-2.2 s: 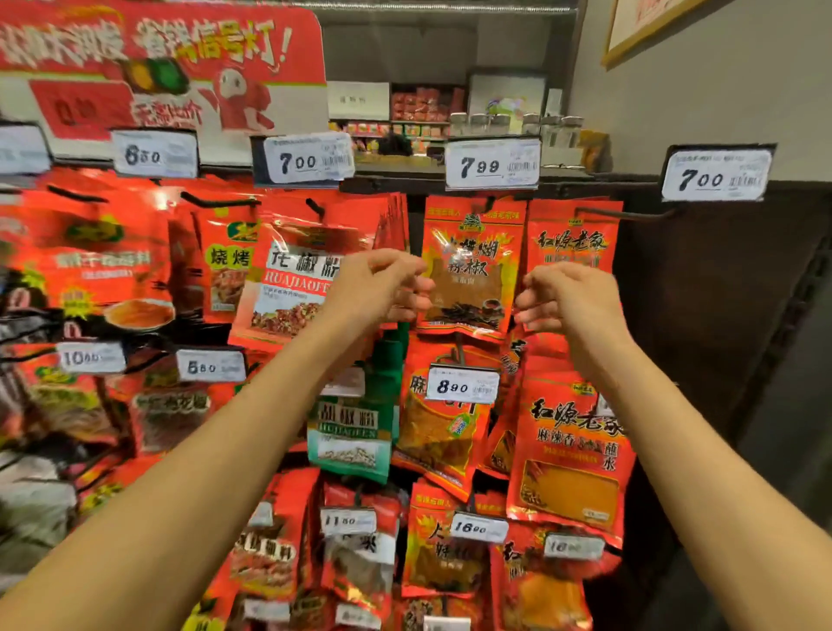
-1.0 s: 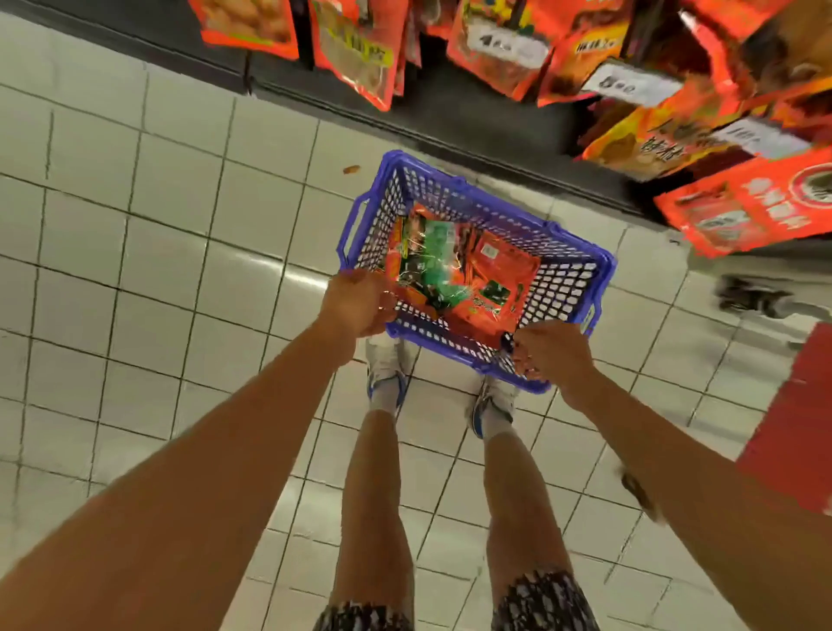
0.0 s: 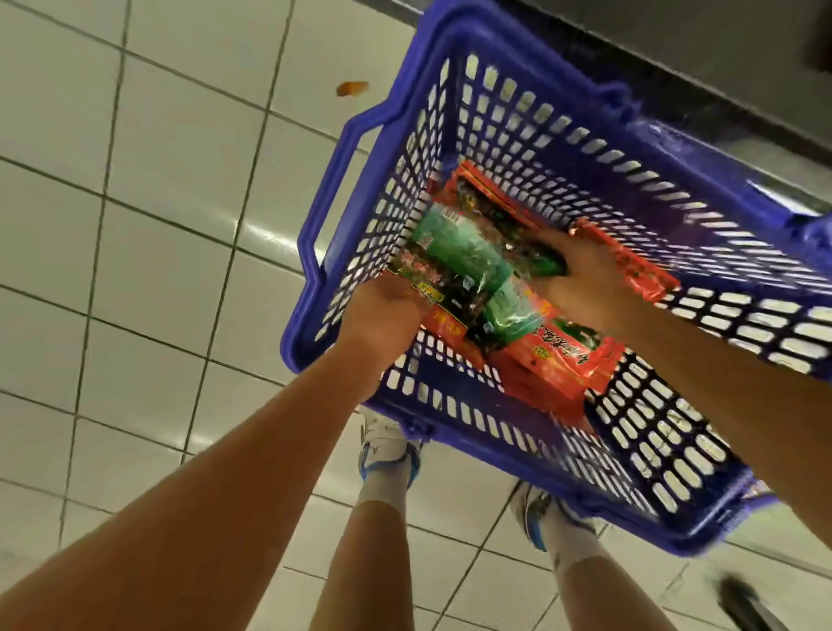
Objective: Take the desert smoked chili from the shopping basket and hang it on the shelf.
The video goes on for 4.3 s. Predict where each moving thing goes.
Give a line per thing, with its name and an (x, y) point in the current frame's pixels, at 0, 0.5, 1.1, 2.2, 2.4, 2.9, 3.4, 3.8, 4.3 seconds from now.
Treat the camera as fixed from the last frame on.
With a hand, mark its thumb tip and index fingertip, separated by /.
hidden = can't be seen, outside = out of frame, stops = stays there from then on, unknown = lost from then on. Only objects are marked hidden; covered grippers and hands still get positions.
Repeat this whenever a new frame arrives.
red flame-print smoked chili packet: (449, 267) (423, 259) (398, 233) hidden hidden hidden hidden hidden hidden
red flame-print smoked chili packet: (501, 234) (501, 234) (491, 256) hidden hidden hidden hidden hidden hidden
left hand: (429, 306)/(429, 294) (423, 291)/(439, 276) (393, 265)/(399, 250) unknown
right hand: (533, 289)/(515, 258) (529, 298)/(527, 257) (499, 305)/(483, 271) unknown

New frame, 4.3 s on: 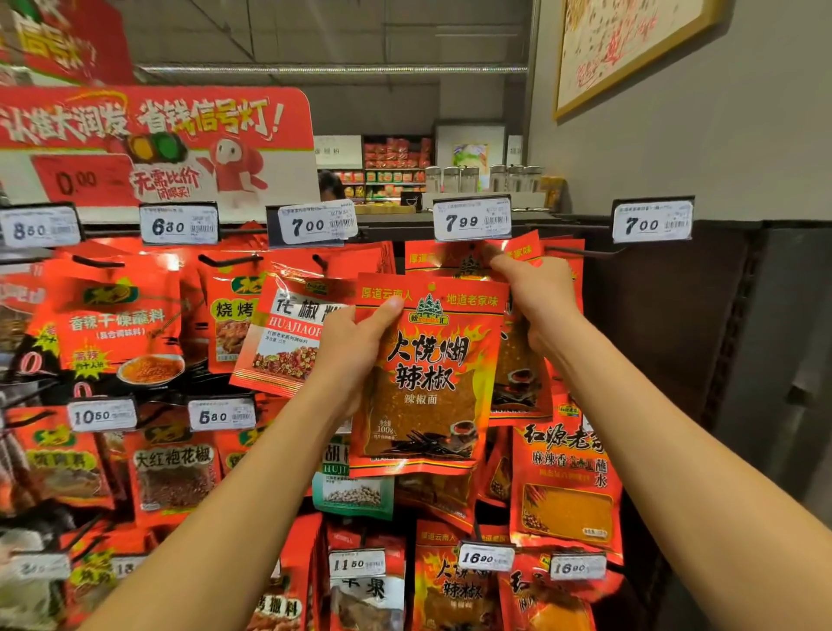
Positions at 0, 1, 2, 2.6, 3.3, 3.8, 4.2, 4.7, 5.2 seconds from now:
red flame-print smoked chili packet: (425, 375) (430, 375) (473, 330) (458, 317) (457, 306) stops
red flame-print smoked chili packet: (507, 325) (494, 308) hidden hidden hidden hidden hidden hidden hidden
left hand: (400, 301)/(400, 316) (403, 301)/(405, 312) (450, 255)/(447, 269) (437, 248)/(418, 263) (415, 302)/(425, 308) (290, 587)/(303, 596) outside outside outside
right hand: (479, 254)/(488, 273) (460, 261)/(482, 268) (487, 251)/(493, 270) (477, 254)/(483, 262) (525, 307)/(516, 310) (457, 600)/(441, 614) outside outside outside

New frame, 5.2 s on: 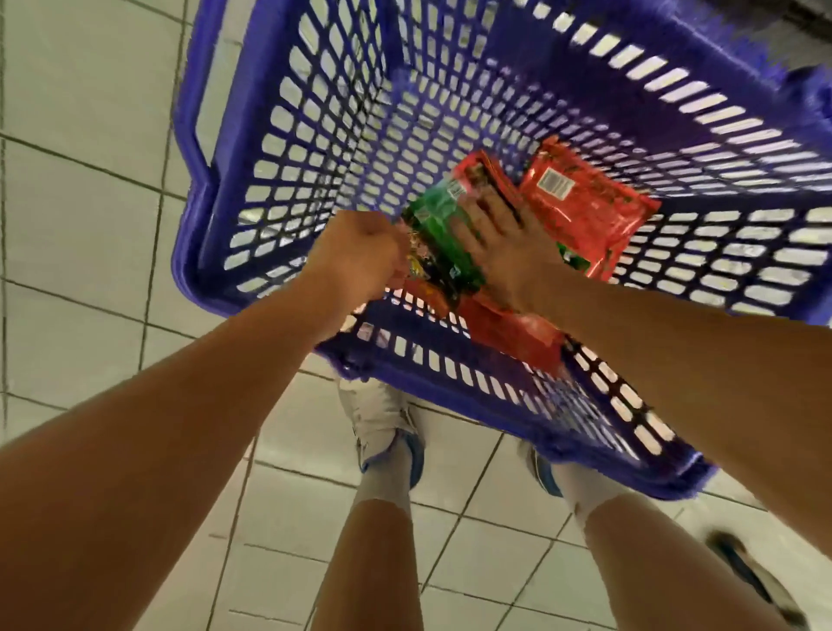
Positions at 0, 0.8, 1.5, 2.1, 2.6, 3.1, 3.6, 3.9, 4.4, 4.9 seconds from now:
red flame-print smoked chili packet: (452, 234) (474, 203) (423, 197) hidden hidden hidden hidden hidden hidden hidden
left hand: (395, 249)/(412, 253) (434, 207)/(430, 189) (409, 178)/(398, 146) unknown
right hand: (491, 277)/(457, 210) (517, 228)/(507, 234) (551, 291)/(524, 247) unknown

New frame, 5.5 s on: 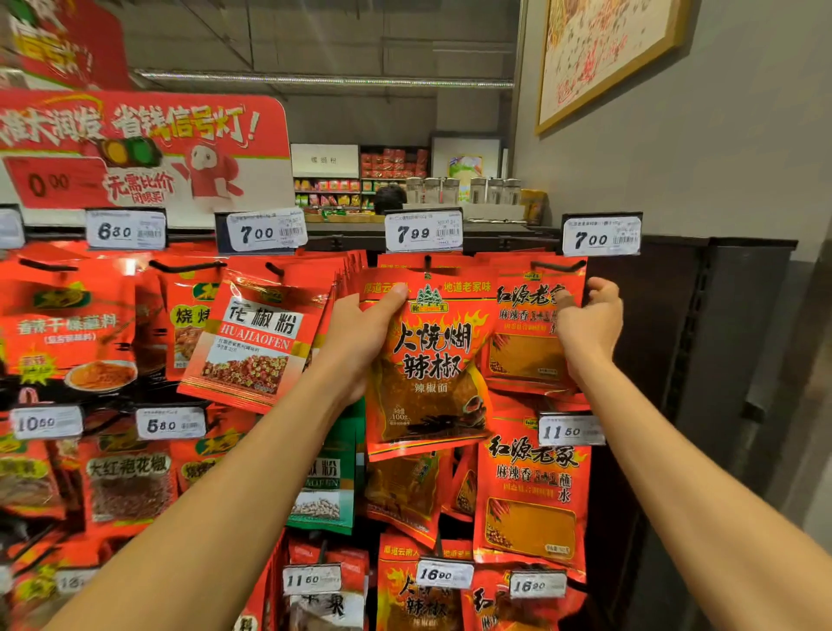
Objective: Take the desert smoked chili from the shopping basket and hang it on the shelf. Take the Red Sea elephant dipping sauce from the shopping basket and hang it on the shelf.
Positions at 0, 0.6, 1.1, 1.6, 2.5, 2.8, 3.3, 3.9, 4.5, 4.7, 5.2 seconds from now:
red flame-print smoked chili packet: (428, 360) (424, 338) (424, 343) (427, 322) hidden hidden hidden hidden hidden hidden hidden
left hand: (406, 288)/(411, 297) (405, 268)/(406, 277) (408, 276)/(406, 285) (402, 277)/(381, 277) outside outside outside outside outside outside outside
right hand: (559, 289)/(580, 284) (453, 257)/(455, 274) (444, 266)/(468, 270) (473, 271)/(469, 275) outside outside outside outside outside outside outside

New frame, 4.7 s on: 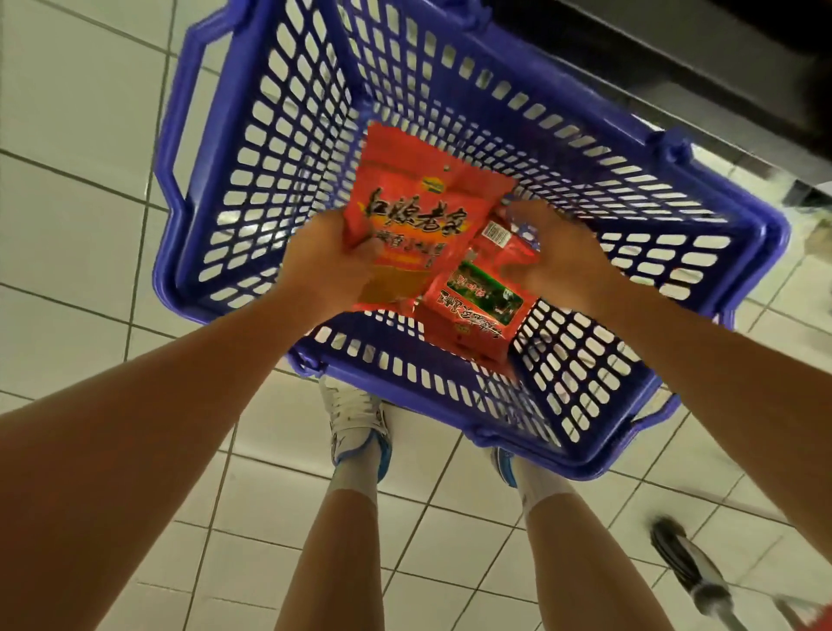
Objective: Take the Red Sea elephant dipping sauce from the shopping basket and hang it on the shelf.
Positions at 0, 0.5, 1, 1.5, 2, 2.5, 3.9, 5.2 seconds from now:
red dipping sauce powder packet: (413, 228) (389, 213) (366, 192) hidden hidden hidden hidden hidden
red dipping sauce powder packet: (484, 281) (477, 280) (588, 233) hidden hidden hidden hidden hidden
left hand: (378, 239)/(378, 247) (369, 223)/(369, 221) (331, 213)/(332, 171) unknown
right hand: (495, 271)/(501, 211) (500, 328)/(470, 268) (605, 239)/(591, 220) unknown

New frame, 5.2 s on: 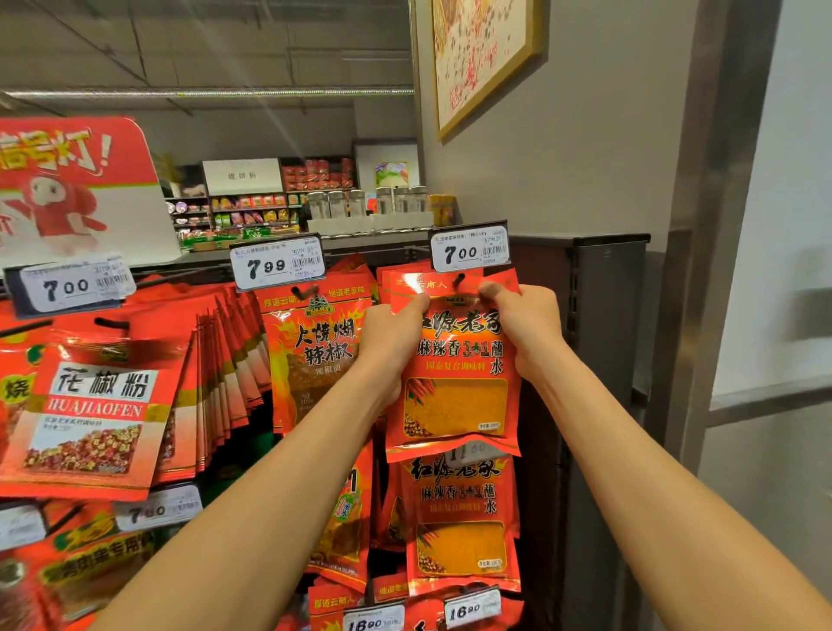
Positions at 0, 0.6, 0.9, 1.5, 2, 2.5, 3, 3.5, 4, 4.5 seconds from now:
red dipping sauce powder packet: (454, 362) (430, 337) (442, 344) stops
left hand: (428, 295)/(428, 310) (408, 284)/(401, 305) (380, 320)/(382, 320) outside outside outside outside outside outside outside
right hand: (478, 283)/(479, 298) (447, 285)/(450, 296) (487, 303)/(495, 299) outside outside outside outside outside outside outside

